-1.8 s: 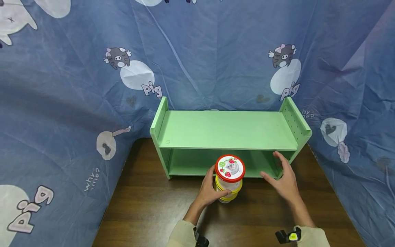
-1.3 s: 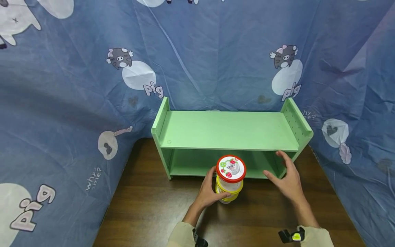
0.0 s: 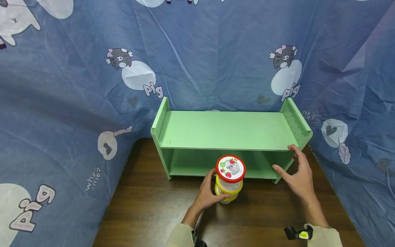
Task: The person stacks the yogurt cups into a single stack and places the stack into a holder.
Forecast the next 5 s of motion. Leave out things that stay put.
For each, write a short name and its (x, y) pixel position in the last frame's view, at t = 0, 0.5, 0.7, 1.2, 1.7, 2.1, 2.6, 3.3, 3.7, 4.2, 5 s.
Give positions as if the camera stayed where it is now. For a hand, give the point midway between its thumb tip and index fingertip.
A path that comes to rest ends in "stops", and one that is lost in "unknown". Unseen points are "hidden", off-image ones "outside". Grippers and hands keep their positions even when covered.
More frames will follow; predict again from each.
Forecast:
left hand: (220, 178) (219, 180) (218, 181) (217, 182) (216, 185) (217, 186) (215, 188) stops
right hand: (277, 154) (281, 150) (283, 149) (287, 147) (288, 146) (290, 145) (294, 142) (296, 138) (294, 137) stops

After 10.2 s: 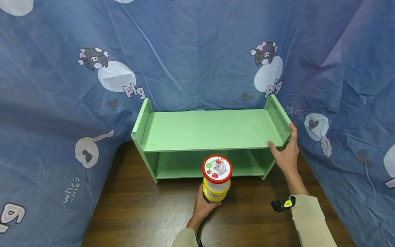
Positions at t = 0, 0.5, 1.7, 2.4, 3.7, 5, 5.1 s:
stack of three yogurt cups: (217, 182) (217, 182) (218, 183) (216, 181) (216, 179) (219, 170) (219, 169)

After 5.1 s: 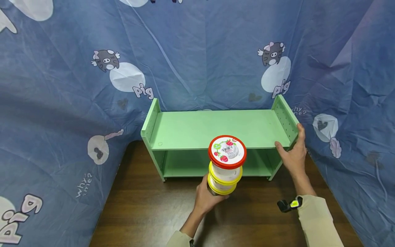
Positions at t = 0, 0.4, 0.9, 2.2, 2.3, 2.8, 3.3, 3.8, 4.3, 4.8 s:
stack of three yogurt cups: (225, 169) (226, 165) (226, 160) (226, 145) (226, 144) (225, 137) (224, 131) (224, 126) (223, 121) (224, 115)
left hand: (218, 181) (219, 179) (220, 175) (220, 163) (220, 162) (220, 157) (219, 153) (219, 148) (219, 144) (219, 138)

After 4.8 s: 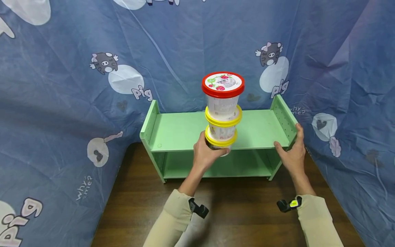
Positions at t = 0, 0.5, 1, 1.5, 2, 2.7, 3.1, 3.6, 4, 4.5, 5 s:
stack of three yogurt cups: (222, 116) (223, 113) (222, 109) (222, 108) (222, 104) (222, 101) stops
left hand: (218, 139) (219, 136) (218, 133) (217, 131) (217, 128) (217, 124) (218, 123) (218, 121) stops

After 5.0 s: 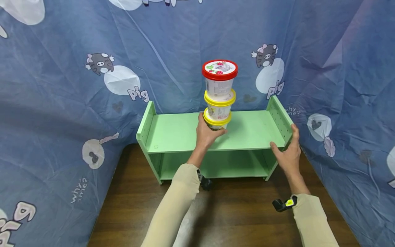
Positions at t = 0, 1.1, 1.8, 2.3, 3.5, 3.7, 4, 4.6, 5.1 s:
left hand: (214, 120) (211, 121) (210, 123) (208, 126) (204, 134) (204, 135) (203, 136) (200, 139) (197, 142)

